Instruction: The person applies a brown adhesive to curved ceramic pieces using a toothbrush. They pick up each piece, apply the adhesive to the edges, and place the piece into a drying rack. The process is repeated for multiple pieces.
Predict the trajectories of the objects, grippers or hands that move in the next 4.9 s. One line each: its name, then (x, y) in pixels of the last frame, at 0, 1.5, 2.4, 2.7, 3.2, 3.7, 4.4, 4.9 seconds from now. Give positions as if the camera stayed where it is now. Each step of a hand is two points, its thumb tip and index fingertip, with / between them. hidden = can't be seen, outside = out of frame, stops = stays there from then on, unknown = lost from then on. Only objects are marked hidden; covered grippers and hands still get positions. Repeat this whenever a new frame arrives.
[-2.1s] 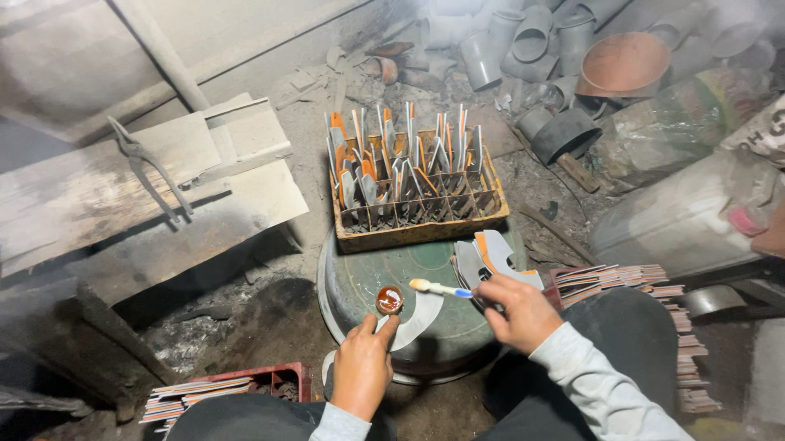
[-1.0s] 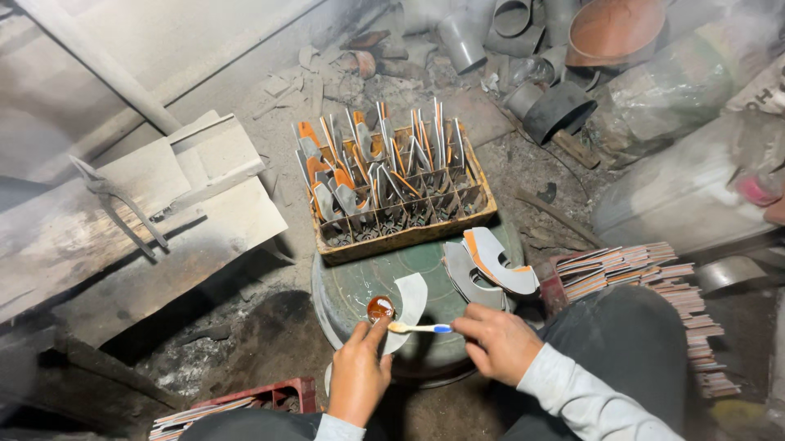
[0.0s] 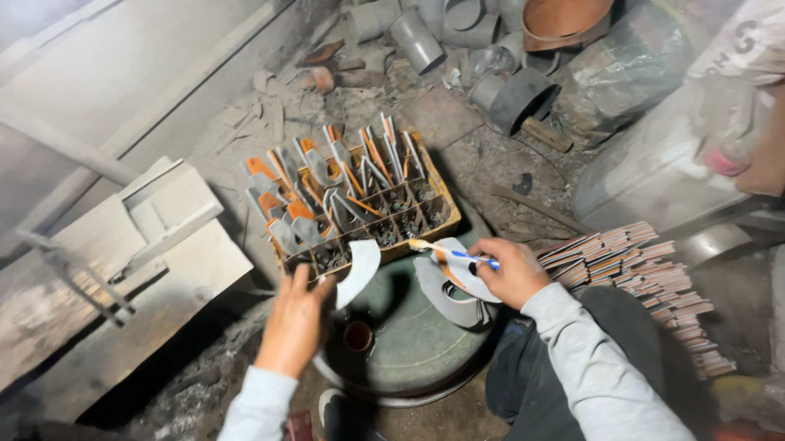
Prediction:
blue and white toothbrush: (454, 254) (464, 242) (448, 246) (399, 303) (374, 336) (374, 338) (403, 353) (354, 371)
curved light gray piece: (438, 296) hidden (380, 315) (283, 386) (245, 406) (233, 412) (249, 401) (292, 399)
left hand: (312, 316)/(329, 275) (417, 254)/(400, 244) (374, 308)/(372, 302) (271, 384)/(284, 369) (218, 404)/(250, 387) (215, 414)/(244, 387) (234, 400)/(255, 378) (267, 392)/(294, 371)
right hand: (478, 263)/(470, 253) (489, 252)/(481, 246) (474, 261)/(465, 252) (425, 317)/(412, 305) (413, 349)/(397, 332) (413, 357)/(391, 338) (426, 359)/(423, 347) (398, 377)/(384, 363)

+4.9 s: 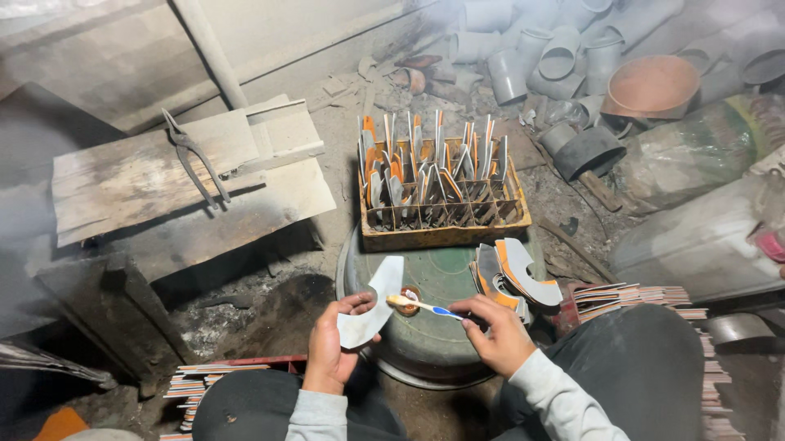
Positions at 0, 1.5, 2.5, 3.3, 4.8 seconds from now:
blue and white toothbrush: (428, 306) (441, 307) (461, 287) (456, 308) (468, 295)
curved light gray piece: (380, 306) (412, 325) (422, 325) (420, 322) (390, 313)
left hand: (344, 303)/(368, 295) (374, 315)/(386, 323) (381, 317)/(392, 326) (379, 316)/(388, 323) (404, 339)/(404, 295)
right hand: (468, 322)/(458, 306) (498, 316)/(478, 300) (506, 315)/(485, 300) (503, 327)/(484, 310) (451, 333)/(448, 341)

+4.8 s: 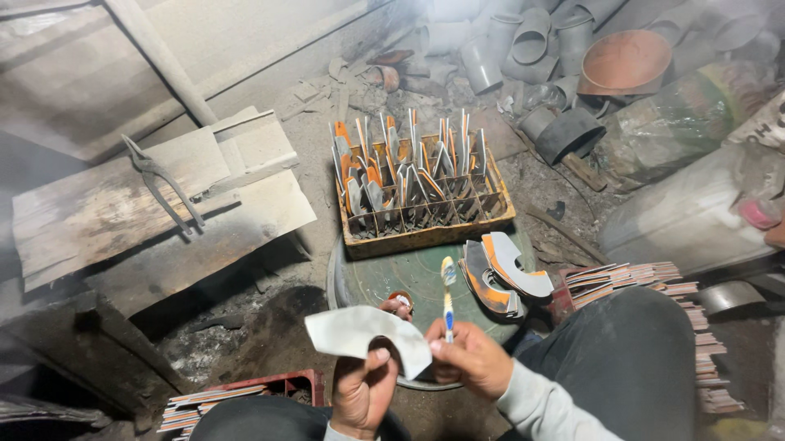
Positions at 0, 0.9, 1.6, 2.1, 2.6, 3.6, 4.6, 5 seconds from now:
blue and white toothbrush: (448, 301) (434, 294) (414, 302) (440, 292) (418, 307) (445, 279) (464, 289) (433, 308)
curved light gray piece: (368, 328) (320, 314) (326, 304) (355, 311) (384, 316) (387, 311) (389, 319) (394, 316)
left hand: (382, 356)/(380, 308) (332, 326)/(320, 315) (335, 324)/(327, 311) (338, 316)/(347, 300) (365, 322)/(384, 304) (371, 322)/(392, 302) (370, 324)/(397, 304) (374, 323)/(401, 308)
right hand: (434, 343)/(431, 350) (454, 306)/(453, 292) (436, 305)/(434, 296) (469, 310)/(462, 306) (450, 321)/(444, 308) (473, 303)/(467, 291) (497, 304)/(490, 289) (472, 319)/(465, 305)

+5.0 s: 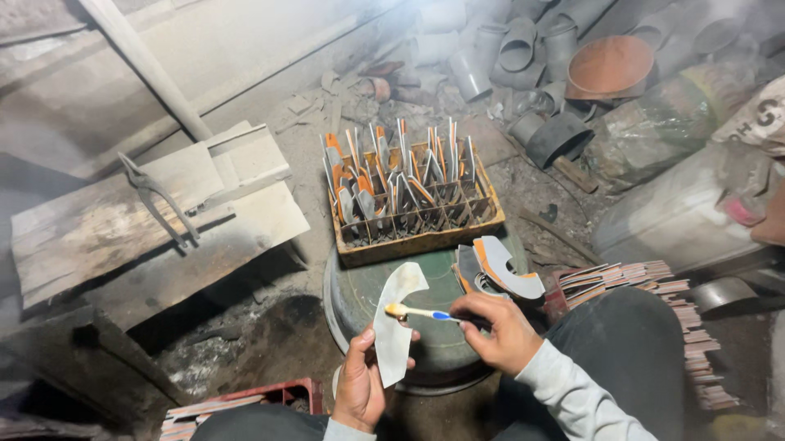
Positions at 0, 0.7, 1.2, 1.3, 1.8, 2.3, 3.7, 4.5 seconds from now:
blue and white toothbrush: (427, 314) (442, 288) (451, 286) (463, 278) (503, 251) (514, 246) (519, 230) (511, 241)
curved light gray piece: (389, 322) (395, 326) (395, 329) (395, 328) (405, 313) (435, 192) hidden hidden
left hand: (369, 330)/(395, 314) (379, 335)/(402, 315) (378, 339)/(404, 320) (379, 339)/(403, 320) (387, 329)/(413, 307) (410, 220)/(414, 190) (475, 274)/(450, 265) (458, 288)/(440, 285)
right hand: (465, 323)/(458, 309) (475, 307)/(465, 293) (483, 302)/(473, 288) (492, 295)/(483, 282) (529, 269)/(519, 259) (535, 263)/(526, 254) (542, 254)/(533, 244) (530, 260)/(522, 252)

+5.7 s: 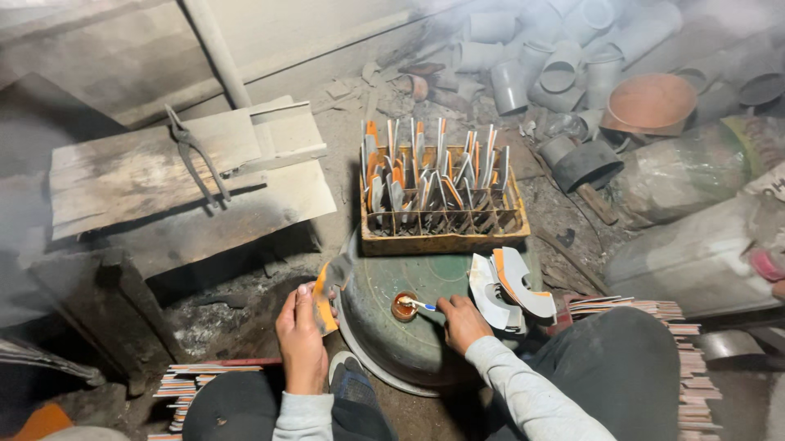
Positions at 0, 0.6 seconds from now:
blue and white toothbrush: (423, 305) (444, 312)
right hand: (450, 325)/(440, 306) (467, 318)/(466, 314)

